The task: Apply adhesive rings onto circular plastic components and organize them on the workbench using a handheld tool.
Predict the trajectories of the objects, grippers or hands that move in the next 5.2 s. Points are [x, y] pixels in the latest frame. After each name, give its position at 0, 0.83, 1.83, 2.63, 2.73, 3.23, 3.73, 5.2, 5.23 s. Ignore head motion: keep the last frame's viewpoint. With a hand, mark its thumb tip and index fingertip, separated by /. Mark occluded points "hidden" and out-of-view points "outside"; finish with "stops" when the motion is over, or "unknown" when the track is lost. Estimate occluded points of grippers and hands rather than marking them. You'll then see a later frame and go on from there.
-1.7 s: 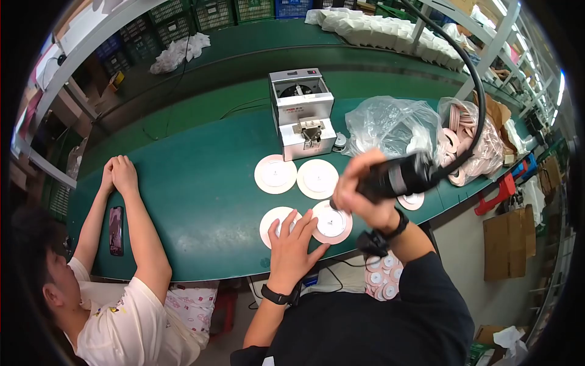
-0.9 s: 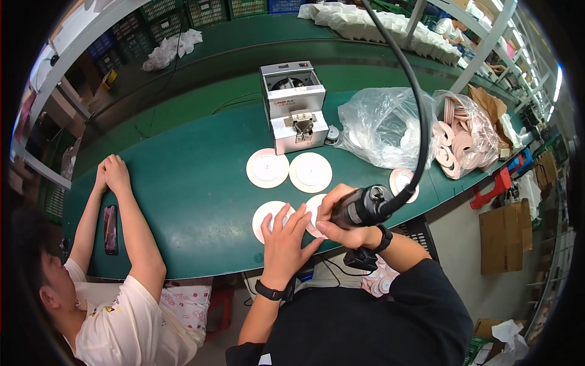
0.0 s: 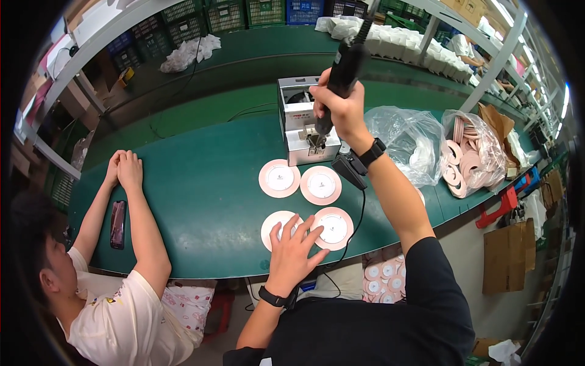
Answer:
black electric screwdriver: [341, 81] [397, 223] [467, 268] [485, 268] [486, 271] [464, 208] [327, 85] [355, 90] [351, 88]
pink-rimmed white plastic disc: [420, 198] [420, 198] [420, 198] [420, 198] [410, 202] [363, 226] [360, 226] [342, 227] [342, 227]
left hand: [325, 251]/[320, 230] [323, 253]/[319, 229] [332, 254]/[327, 230] [398, 248]/[402, 218] [400, 247]/[404, 217] [341, 270]/[345, 245] [345, 263]/[349, 242] [333, 262]/[334, 243] unknown
right hand: [312, 89]/[320, 79] [353, 233]/[365, 215] [442, 275]/[456, 259] [471, 278]/[481, 261] [471, 280]/[482, 261] [441, 204]/[453, 191] [296, 101]/[306, 93] [323, 95]/[329, 84] [317, 94]/[323, 83]

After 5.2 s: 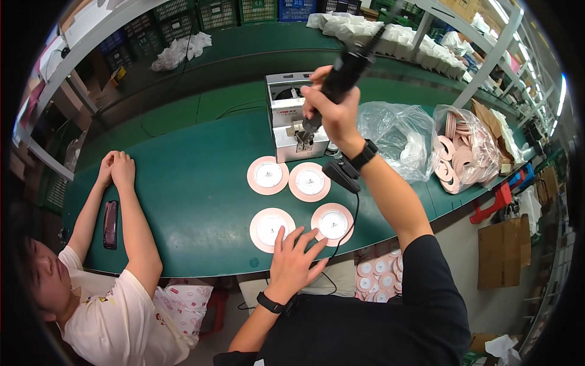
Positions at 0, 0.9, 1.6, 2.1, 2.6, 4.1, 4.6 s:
black electric screwdriver: [338, 84] [395, 194] [386, 189] [387, 191] [347, 79] [368, 187] [361, 192]
right hand: [304, 90]/[310, 80] [354, 201]/[366, 181] [350, 197]/[360, 183] [349, 198]/[360, 185] [314, 86]/[323, 72] [328, 200]/[339, 180] [323, 206]/[333, 189]

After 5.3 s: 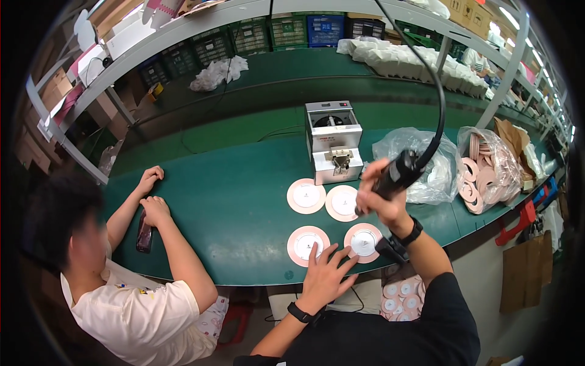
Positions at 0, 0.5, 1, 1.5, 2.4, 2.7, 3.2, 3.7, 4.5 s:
black electric screwdriver: [393, 180] [359, 114] [417, 205] [427, 232] [409, 239] [401, 228] [380, 242] [384, 225] [365, 132]
right hand: [358, 194]/[366, 175] [334, 121]/[341, 112] [378, 218]/[386, 197] [389, 243]/[401, 225] [373, 243]/[386, 229] [365, 239]/[375, 229] [348, 249]/[355, 226] [353, 235]/[362, 208] [340, 149]/[349, 133]

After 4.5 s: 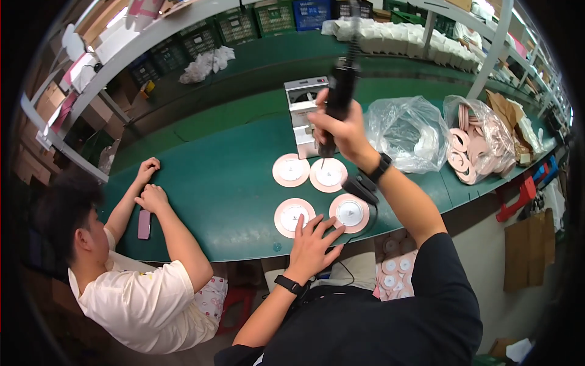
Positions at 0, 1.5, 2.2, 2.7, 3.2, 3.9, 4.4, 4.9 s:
black electric screwdriver: [337, 102] [406, 200] [405, 203] [407, 202] [405, 203] [403, 203] [475, 243] [483, 248]
right hand: [313, 121]/[322, 105] [368, 207]/[383, 191] [367, 207]/[380, 187] [369, 209]/[383, 188] [367, 210]/[381, 191] [367, 207]/[381, 194] [452, 236]/[465, 225] [469, 247]/[479, 237]

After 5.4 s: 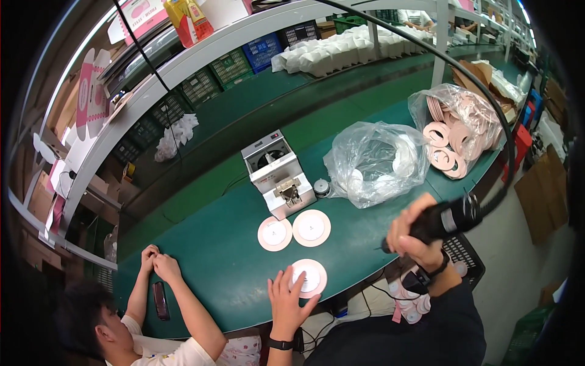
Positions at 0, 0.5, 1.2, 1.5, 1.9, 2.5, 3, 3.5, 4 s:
black electric screwdriver: [437, 222] [261, 150] [349, 226] [349, 229] [344, 237] [326, 194] [279, 149] [316, 228] [306, 231]
pink-rimmed white plastic disc: [306, 278] [319, 274] stops
left hand: [316, 297]/[301, 274] [325, 294]/[303, 269] stops
right hand: [392, 240]/[409, 215] [247, 172]/[251, 158] [317, 252]/[320, 232] [318, 255]/[321, 235] [315, 263]/[317, 247] [297, 223]/[299, 203] [262, 175]/[264, 158] [292, 256]/[292, 237] [286, 261]/[289, 246]

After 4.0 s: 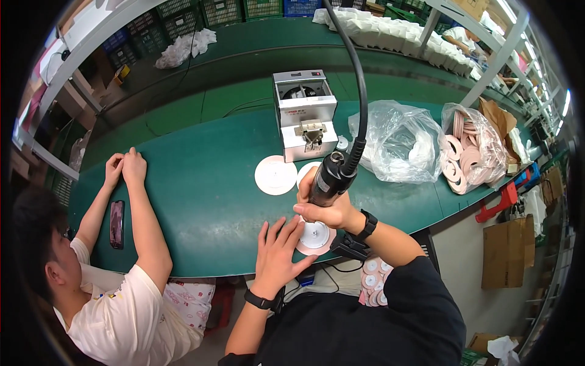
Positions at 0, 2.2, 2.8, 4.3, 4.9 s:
black electric screwdriver: [329, 182] [335, 216] [327, 219] [331, 90] [372, 230]
right hand: [294, 209]/[304, 192] [297, 240]/[300, 217] [292, 244]/[294, 223] [301, 112]/[306, 98] [328, 251]/[330, 227]

